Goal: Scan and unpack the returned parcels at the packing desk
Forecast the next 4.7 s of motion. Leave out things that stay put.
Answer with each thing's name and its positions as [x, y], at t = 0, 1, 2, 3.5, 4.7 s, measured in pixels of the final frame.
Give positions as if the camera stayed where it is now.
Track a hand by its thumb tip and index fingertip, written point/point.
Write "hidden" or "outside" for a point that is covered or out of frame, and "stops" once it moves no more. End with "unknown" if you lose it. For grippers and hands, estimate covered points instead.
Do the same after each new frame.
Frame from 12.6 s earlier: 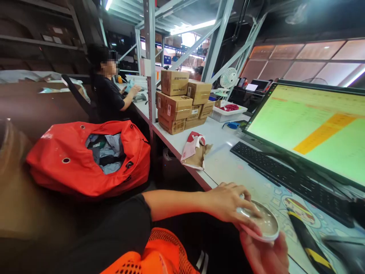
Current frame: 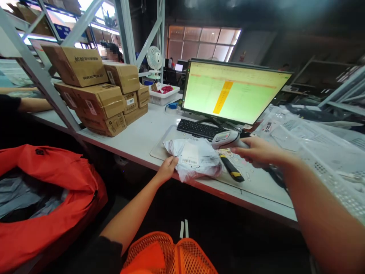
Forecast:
grey handheld barcode scanner: hidden [215, 148] [220, 139] [256, 160] [258, 165]
left hand: [181, 157]/[178, 163] [184, 164]/[183, 171] [184, 166]/[184, 168] [177, 162]/[184, 155] [177, 159]/[183, 153]

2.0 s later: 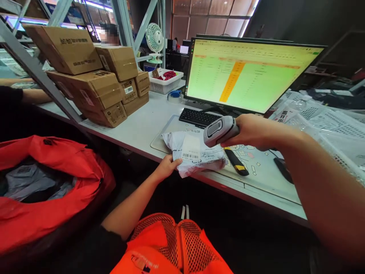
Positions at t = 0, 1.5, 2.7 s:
grey handheld barcode scanner: [222, 131] [263, 153] [265, 158]
left hand: [183, 159]/[184, 161] [177, 155]/[184, 147] [177, 152]/[183, 146]
right hand: [218, 145]/[224, 138] [255, 150]/[268, 149] [225, 131]/[227, 126]

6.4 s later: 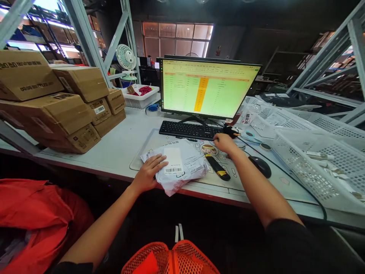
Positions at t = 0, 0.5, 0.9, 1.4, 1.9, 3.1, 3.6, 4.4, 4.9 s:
white plastic mailer parcel: [177, 164] [179, 163] [180, 163] [166, 147] hidden [171, 174] [169, 173] [170, 178] [171, 177]
grey handheld barcode scanner: [230, 154] [241, 160] stops
black and yellow utility knife: [217, 167] [217, 167] [218, 167] [185, 143] [209, 159] [222, 168] stops
left hand: [160, 173]/[169, 163] [160, 173]/[169, 163] [157, 163]/[165, 162] [149, 139]/[150, 148] unknown
right hand: [217, 140]/[215, 139] [208, 137]/[208, 136] [206, 150]/[209, 146] [189, 138]/[182, 130] [207, 163]/[200, 156] [176, 165]/[169, 153] [168, 149]/[166, 145] [169, 169]/[165, 150] [180, 164]/[171, 150]

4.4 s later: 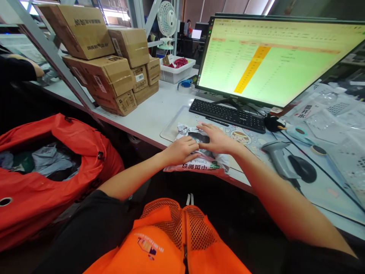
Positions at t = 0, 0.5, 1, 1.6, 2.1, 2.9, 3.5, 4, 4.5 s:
white plastic mailer parcel: [197, 153] [197, 153] [205, 150] [202, 160] [206, 151] [195, 147] [181, 207] [178, 236] [177, 238]
pale blue box: hidden hidden hidden hidden [205, 147] [199, 138] [179, 212] [164, 211] [152, 220]
left hand: [201, 155]/[196, 152] [202, 154]/[196, 151] [202, 164]/[200, 149] [209, 159]/[207, 154] [205, 153]/[188, 156] [187, 148]/[197, 124] [172, 193]/[177, 188] [155, 223]/[166, 190] [146, 218]/[153, 205]
right hand: [197, 145]/[195, 127] [207, 143]/[200, 129] [224, 132]/[220, 126] [214, 148]/[208, 135] [226, 134]/[221, 128] [214, 125]/[213, 130] [188, 191]/[186, 180] [173, 190]/[175, 198] [191, 223]/[190, 235]

